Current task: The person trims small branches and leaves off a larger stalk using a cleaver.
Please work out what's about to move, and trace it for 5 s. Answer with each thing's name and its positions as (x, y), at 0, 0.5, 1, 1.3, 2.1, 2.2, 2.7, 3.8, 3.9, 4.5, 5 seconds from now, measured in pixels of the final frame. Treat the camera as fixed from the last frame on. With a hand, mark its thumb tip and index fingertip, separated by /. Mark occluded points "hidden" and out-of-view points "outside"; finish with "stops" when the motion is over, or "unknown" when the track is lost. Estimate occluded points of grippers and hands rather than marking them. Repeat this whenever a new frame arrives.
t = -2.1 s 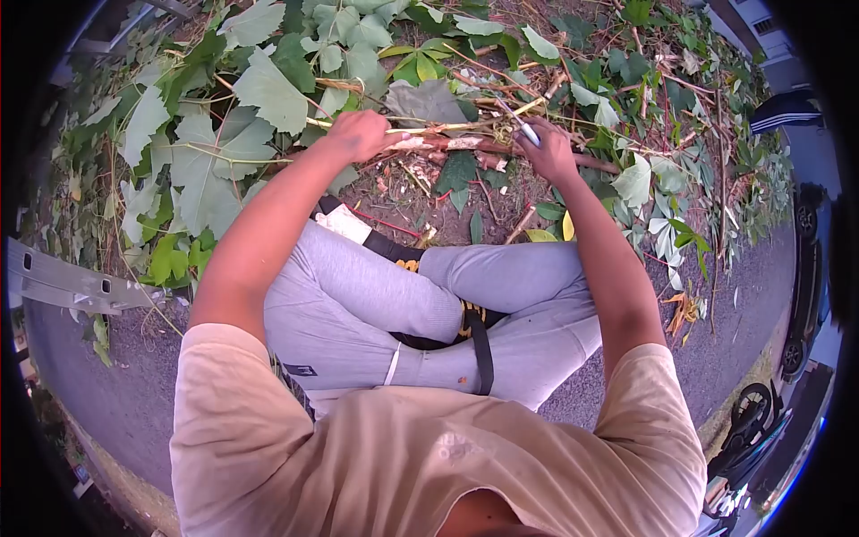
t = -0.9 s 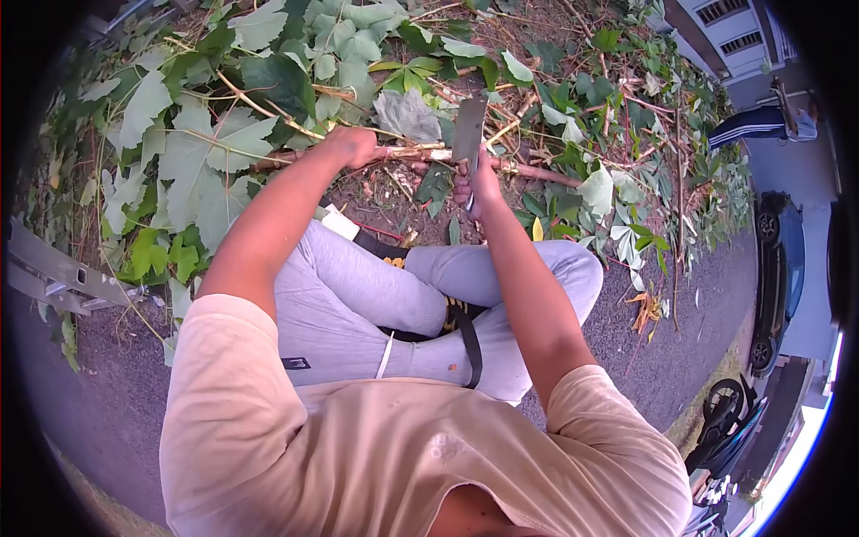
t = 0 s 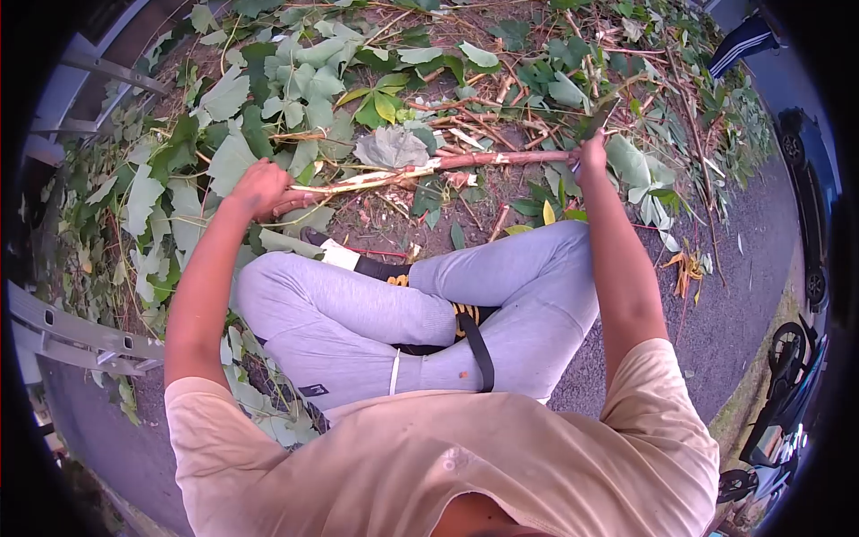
steel cleaver: (595, 121) (428, 155) (471, 39) (451, 114) (419, 86) (422, 68) (443, 145) (598, 99) (554, 100) (416, 152) (403, 100)
leafy vine with thick yellowish stem: (262, 185) (320, 172) (305, 165) (287, 166) (291, 177) (291, 180) (282, 180) (273, 165) (299, 149) (319, 160) (316, 168)
left hand: (309, 195)/(279, 190) (385, 183)/(357, 180) (375, 171)/(348, 174) (361, 174)/(333, 178) (359, 188)/(335, 186) (360, 188)/(342, 184) (354, 191)/(339, 183) (323, 181)/(302, 172) (348, 160)/(324, 155) (373, 168)/(356, 158) (368, 177)/(351, 171)
right hand: (598, 125)/(578, 143) (447, 157)/(450, 189) (472, 93)/(460, 125) (469, 125)/(467, 161) (444, 105)/(442, 145) (437, 76)/(432, 121) (463, 145)/(459, 175) (608, 111)/(603, 137) (568, 110)/(566, 139) (428, 164)/(432, 195) (420, 140)/(420, 165)

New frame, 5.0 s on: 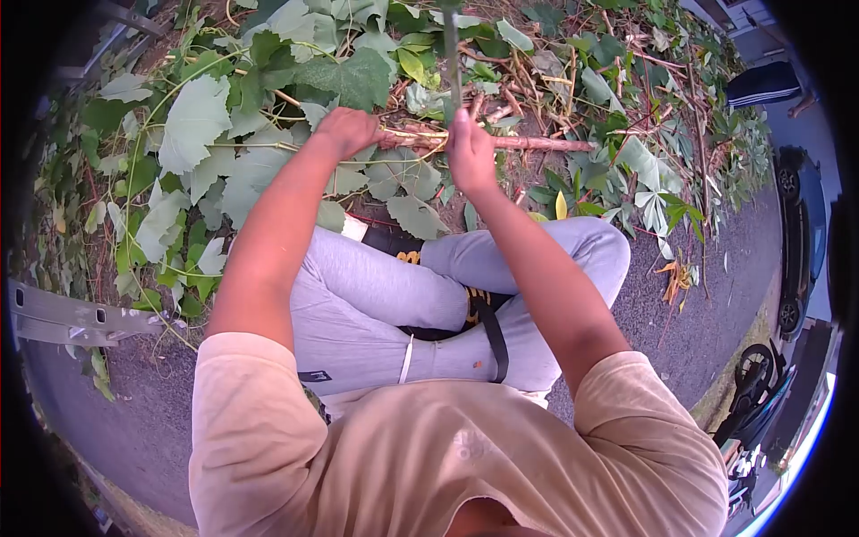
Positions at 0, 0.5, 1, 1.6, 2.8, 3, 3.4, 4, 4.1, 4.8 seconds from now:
steel cleaver: (452, 64) (477, 27) (455, 94) (576, 118) (448, 140) (218, 16) (518, 63) (600, 49) (546, 65) (545, 172)
leafy vine with thick yellowish stem: (329, 124) (326, 120) (300, 111) (386, 63) outside (697, 44) hidden hidden outside (350, 93)
left hand: (387, 140)/(366, 131) (388, 130)/(361, 131) (343, 112)/(334, 95) (387, 75)/(368, 81) outside (709, 56)/(695, 51) unknown
right hand: (468, 112)/(457, 137) (490, 49)/(466, 91) (482, 120)/(472, 156) (581, 125)/(558, 143) (470, 172)/(465, 166) (340, 161)/(380, 132) (505, 55)/(488, 61) (594, 75)/(583, 93) (552, 93)/(545, 109) (574, 196)/(581, 184)

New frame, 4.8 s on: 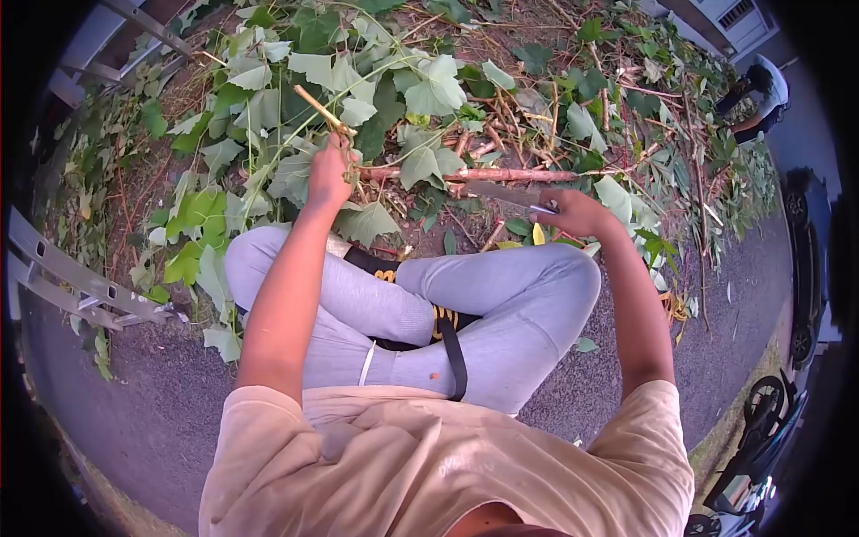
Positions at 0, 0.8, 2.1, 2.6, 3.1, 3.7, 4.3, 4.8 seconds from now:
steel cleaver: (507, 196) (403, 96) (494, 187) (475, 172) (466, 168) (468, 176) (470, 154) (574, 142)
leafy vine with thick yellowish stem: (338, 128) (337, 193) hidden hidden hidden hidden hidden hidden
long green leafy vine: (289, 141) (289, 141) (289, 141) (171, 95) (82, 253) (228, 98) (62, 150) (361, 92)
left hand: (344, 149)/(345, 145) (338, 221)/(335, 219) (668, 162)/(695, 133) (150, 135)/(147, 155) (67, 316)/(69, 328) (277, 98)/(272, 83) unknown
right hand: (533, 217)/(546, 207) (434, 131)/(445, 137) (502, 192)/(510, 199) (497, 188)/(501, 192) (492, 186)/(498, 198) (492, 190)/(499, 199) (497, 179)/(498, 191) (567, 163)/(554, 170)

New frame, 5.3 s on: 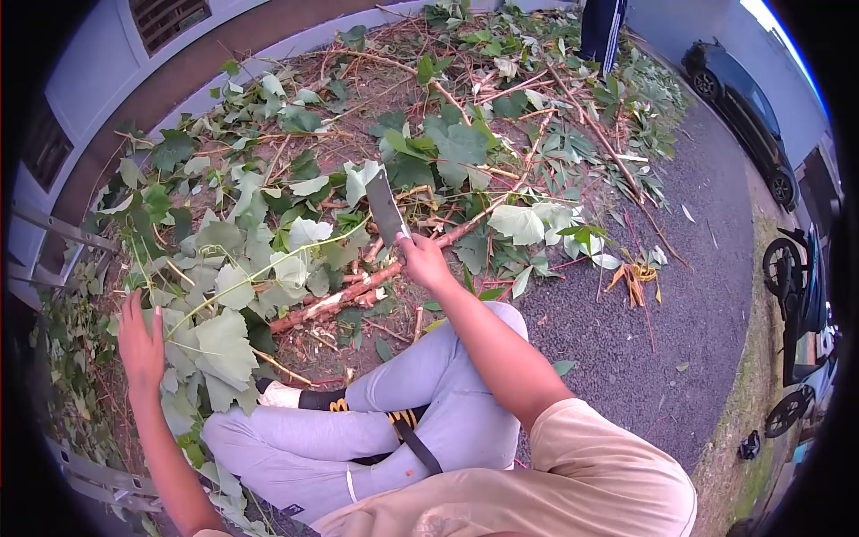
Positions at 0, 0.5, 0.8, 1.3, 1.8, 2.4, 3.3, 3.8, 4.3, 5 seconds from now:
steel cleaver: (387, 209) (400, 216) (380, 238) (341, 286) (305, 259) (301, 263) (369, 243) (412, 230) (461, 216) (443, 207)
long green leafy vine: (248, 279) (259, 316) (280, 324) (274, 329) (272, 334) (272, 337) (175, 290) (214, 223) (285, 137) (231, 192)
left hand: (153, 312)/(138, 292) (255, 327)/(240, 340) (284, 328)/(269, 335) (282, 329)/(272, 334) (283, 332)/(271, 339) (283, 336)/(272, 341) (186, 297)/(173, 312) unknown
right hand: (399, 235)/(398, 250) (411, 244)/(414, 254) (396, 264)/(405, 267) (362, 307)/(380, 304) (324, 304)/(337, 293) (323, 301)/(335, 297) (377, 275)/(375, 285) unknown

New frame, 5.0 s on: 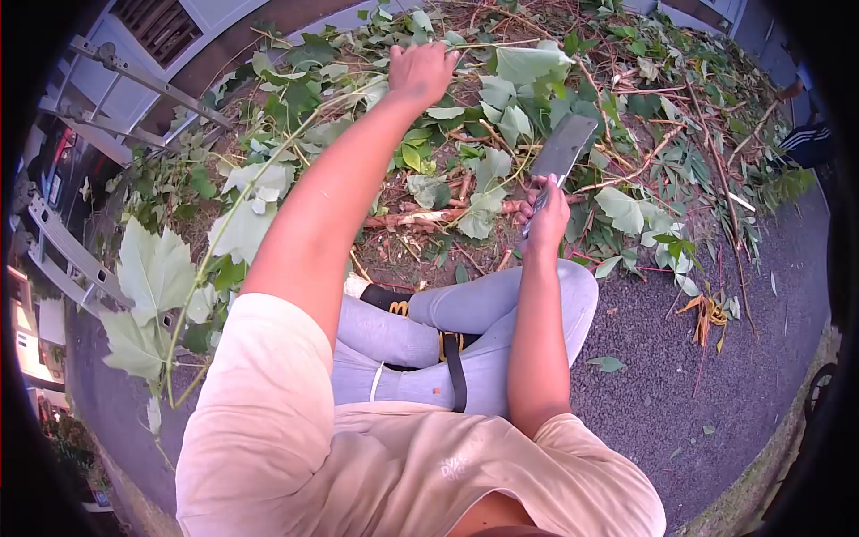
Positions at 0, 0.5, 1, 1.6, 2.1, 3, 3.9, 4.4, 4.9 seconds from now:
steel cleaver: (561, 152) (529, 166) (499, 166) (490, 137) (463, 166) (401, 149) (451, 91) (404, 160) (429, 202)
long green leafy vine: (376, 83) (417, 252) (400, 286) (377, 323) (341, 230) (327, 248) (367, 184) (411, 216) (407, 221)
left hand: (465, 73)/(445, 64) (448, 207)/(437, 162) (299, 415)/(293, 409) (331, 415)/(313, 395) (243, 279)/(243, 275) (237, 275)/(241, 267) (329, 205)/(332, 197) (392, 232)/(389, 232) (391, 237)/(393, 224)
right hand: (550, 177)/(540, 182) (507, 187)/(506, 197) (472, 195)/(475, 200) (467, 174)/(474, 172) (459, 202)/(458, 203) (412, 166)/(411, 195) (451, 133)/(435, 160) (418, 176)/(422, 205) (439, 206)/(440, 235)

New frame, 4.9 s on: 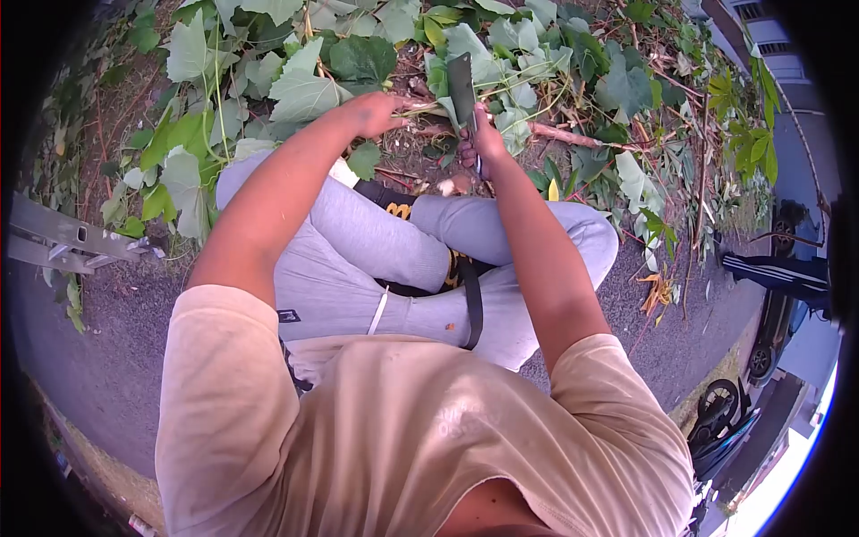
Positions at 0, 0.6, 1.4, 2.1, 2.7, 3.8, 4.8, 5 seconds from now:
steel cleaver: (463, 94) (534, 61) (447, 76) (453, 63) (430, 87) (656, 74) (450, 95) (473, 62)
green vine with broad leaves: (219, 107) (219, 107) (284, 110) (308, 102) (289, 81) (496, 60) (380, 99) (374, 103)
left hand: (405, 122)/(408, 106) (379, 98)/(360, 103) (383, 115)/(371, 112) (402, 109)/(400, 108) (268, 100)/(283, 84) (407, 76)/(407, 69) (363, 112)/(351, 108) (363, 114)/(350, 109)
right hand: (476, 104)/(463, 135) (533, 87)/(502, 108) (465, 97)/(455, 130) (464, 97)/(450, 130) (423, 119)/(424, 138) (648, 105)/(630, 122) (470, 101)/(462, 134) (484, 84)/(468, 121)

